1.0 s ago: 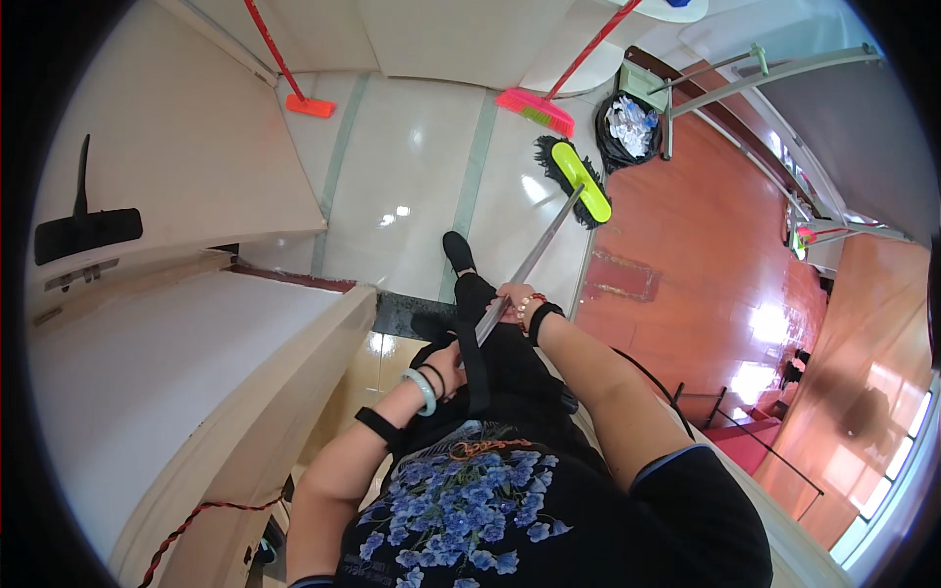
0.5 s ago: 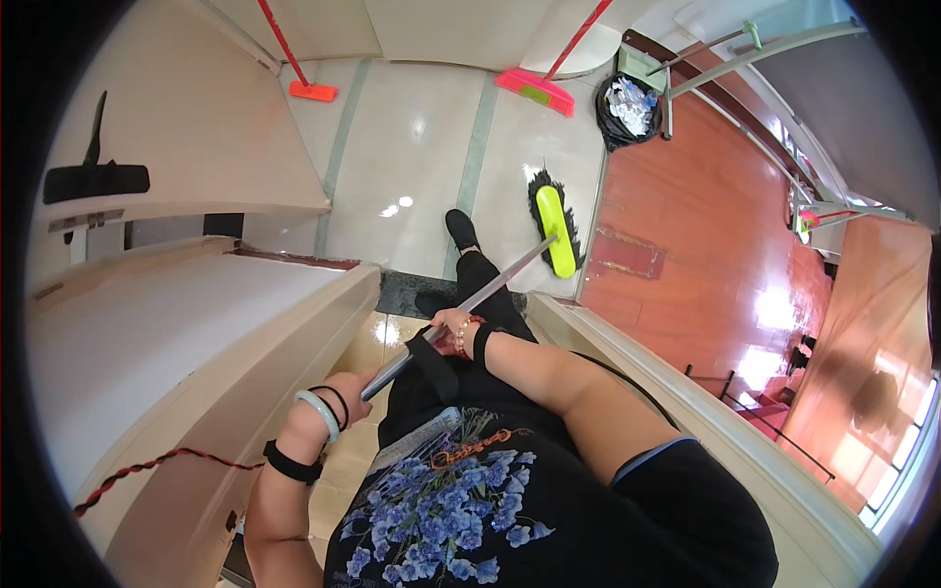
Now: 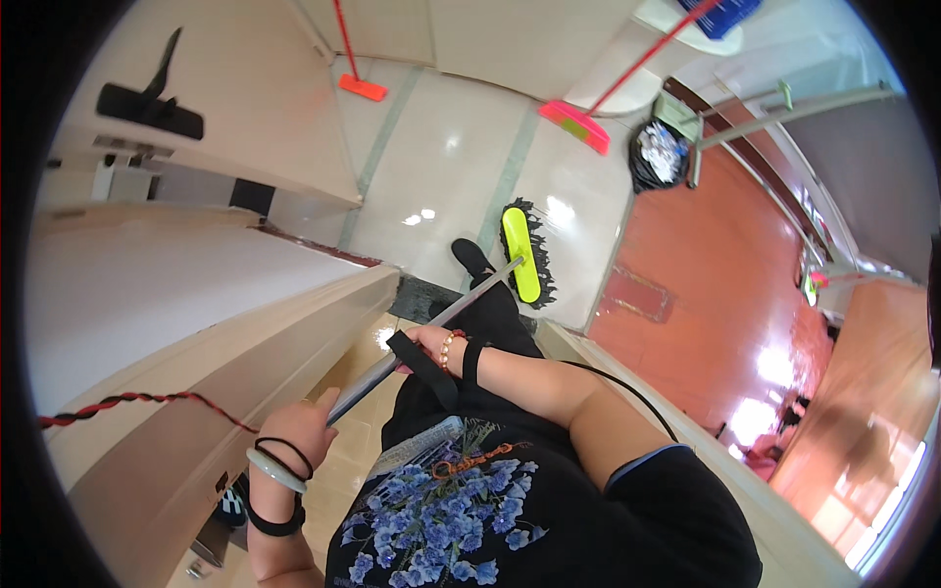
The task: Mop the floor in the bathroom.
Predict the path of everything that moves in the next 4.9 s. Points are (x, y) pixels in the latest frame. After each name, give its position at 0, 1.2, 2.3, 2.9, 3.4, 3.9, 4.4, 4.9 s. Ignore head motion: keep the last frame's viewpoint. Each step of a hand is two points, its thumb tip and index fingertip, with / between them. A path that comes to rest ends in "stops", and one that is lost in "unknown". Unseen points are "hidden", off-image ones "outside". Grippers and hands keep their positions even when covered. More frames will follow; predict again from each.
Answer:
lime green mop with metal handle: (520, 254) (395, 101) (515, 162) (536, 202) (432, 116) (382, 61) (396, 66) (401, 70)
white cabinet door with dark bar handle: (515, 43) (515, 43) (515, 43) (515, 43) (515, 43) (515, 43) outside outside
left hand: (332, 434)/(329, 400) (402, 265)/(384, 253) (362, 176)/(369, 163) outside outside outside outside outside
right hand: (398, 338)/(397, 347) (381, 204)/(386, 208) (447, 163)/(444, 169) (513, 95)/(507, 100) (422, 3)/(413, 5) outside outside outside

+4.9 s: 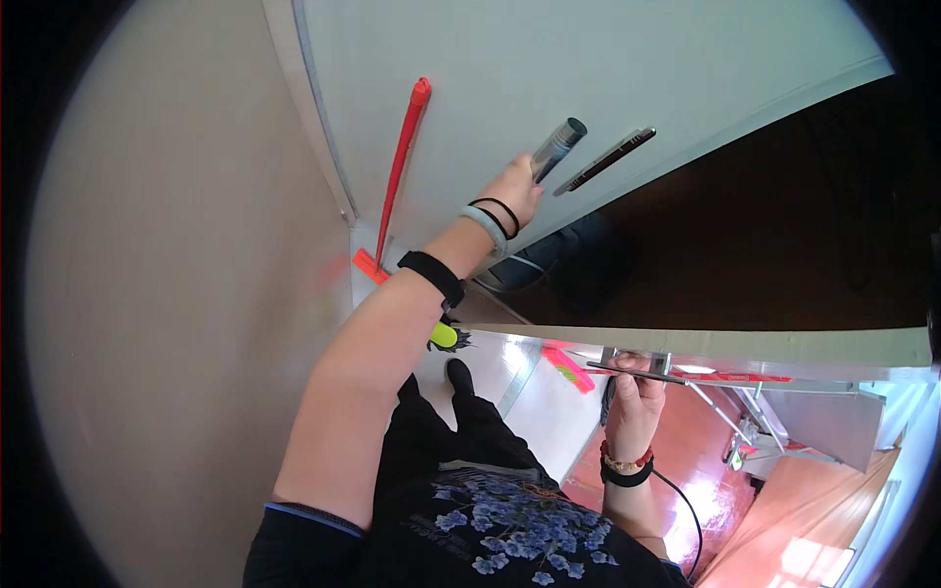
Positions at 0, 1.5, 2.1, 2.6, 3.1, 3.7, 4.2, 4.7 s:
lime green mop with metal handle: (440, 334) (405, 309) (409, 314) (406, 334) (406, 334) (406, 334) (406, 334) hidden
white cabinet door with dark bar handle: (728, 350) (700, 350) (741, 281) (749, 305) (651, 430) (651, 430) hidden hidden
left hand: (538, 187)/(527, 171) (478, 226)/(464, 201) (477, 281)/(467, 272) (467, 405)/(457, 400) (487, 511)/(478, 508) (538, 559)/(534, 559) (521, 560)/(520, 558) (458, 583)/(456, 581)
right hand: (626, 376)/(628, 367) (629, 367)/(631, 356) (643, 258)/(645, 248) (631, 228)/(633, 208) (520, 345)/(512, 330) outside outside outside

